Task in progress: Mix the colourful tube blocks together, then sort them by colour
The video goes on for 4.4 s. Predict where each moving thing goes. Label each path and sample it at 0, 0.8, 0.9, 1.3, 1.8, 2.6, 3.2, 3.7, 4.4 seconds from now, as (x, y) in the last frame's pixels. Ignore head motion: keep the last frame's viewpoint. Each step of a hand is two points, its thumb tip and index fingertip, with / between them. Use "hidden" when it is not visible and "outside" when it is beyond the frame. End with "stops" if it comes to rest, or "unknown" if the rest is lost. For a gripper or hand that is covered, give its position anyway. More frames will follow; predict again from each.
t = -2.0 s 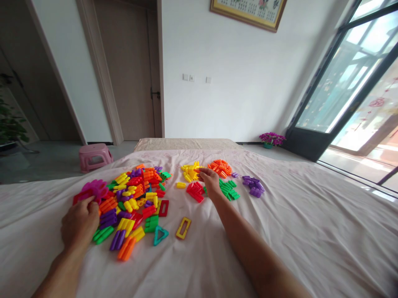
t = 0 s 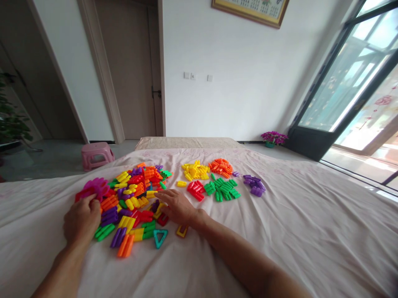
purple tube block: hidden (165, 196) (168, 192) (169, 198) (171, 187) (167, 187) stops
yellow tube block: hidden (161, 211) (161, 211) (161, 211) (161, 211) (161, 210) hidden hidden (185, 176)
right hand: (161, 209)/(153, 197) (166, 196)/(164, 196) (169, 192)/(167, 192) (170, 195)/(167, 198) (175, 191)/(171, 186) (158, 217)/(154, 210) (157, 219)/(158, 218) (167, 200)/(162, 199) (185, 177)/(184, 174)

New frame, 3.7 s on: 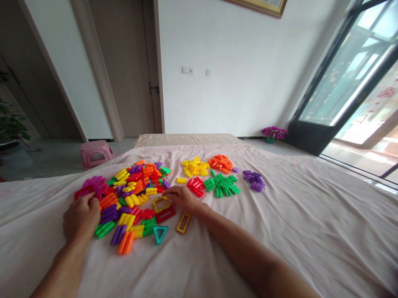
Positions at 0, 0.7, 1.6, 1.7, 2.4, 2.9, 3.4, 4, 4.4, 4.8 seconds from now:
red tube block: (147, 214) (147, 214) (147, 217) (149, 217) (181, 184) (187, 186) hidden hidden hidden hidden
yellow square frame tile: (161, 204) (162, 204) (162, 204) (162, 204) (162, 204) (162, 204) (162, 204) (160, 205) (158, 206) (154, 212)
right hand: (167, 197)/(161, 196) (184, 174)/(183, 171) (146, 225)/(142, 217) (147, 222)/(147, 219) (182, 182)/(179, 182) (184, 189)/(183, 188) (179, 190)/(176, 191) (170, 199)/(166, 199) (162, 205)/(163, 201) (163, 209)/(162, 205)

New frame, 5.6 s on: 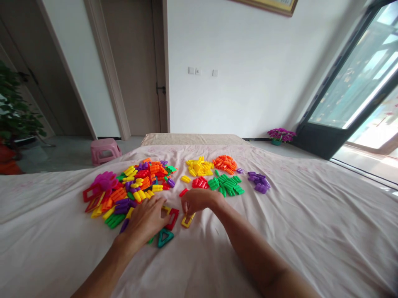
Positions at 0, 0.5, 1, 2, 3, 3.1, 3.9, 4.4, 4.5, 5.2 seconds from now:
red tube block: (183, 194) hidden hidden hidden (174, 195) stops
red rectangular frame tile: (172, 219) (163, 199) (163, 200) hidden hidden hidden hidden hidden hidden hidden
yellow rectangular frame tile: (188, 219) (182, 206) (168, 198) hidden (72, 215) stops
yellow square frame tile: (165, 213) (156, 199) (156, 205) hidden (66, 218) stops
blue square frame tile: hidden hidden hidden hidden hidden hidden (156, 174) (149, 178) (144, 175) (129, 191)
left hand: (169, 212)/(166, 202) (160, 202)/(162, 196) (165, 190)/(164, 185) unknown
right hand: (188, 219)/(185, 215) (185, 206)/(181, 203) (170, 201)/(168, 196) (174, 198)/(168, 196) (178, 194)/(171, 193) stops

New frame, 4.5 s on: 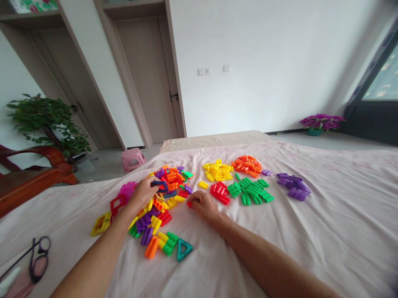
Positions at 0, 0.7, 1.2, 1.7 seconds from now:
blue square frame tile: (159, 185) (146, 202) (136, 216) (136, 216)
blue square frame tile: (170, 195) (170, 195) (172, 194) (146, 186)
left hand: (158, 188)/(162, 184) (150, 199)/(153, 197) (168, 197)/(169, 197) (143, 190)/(146, 191)

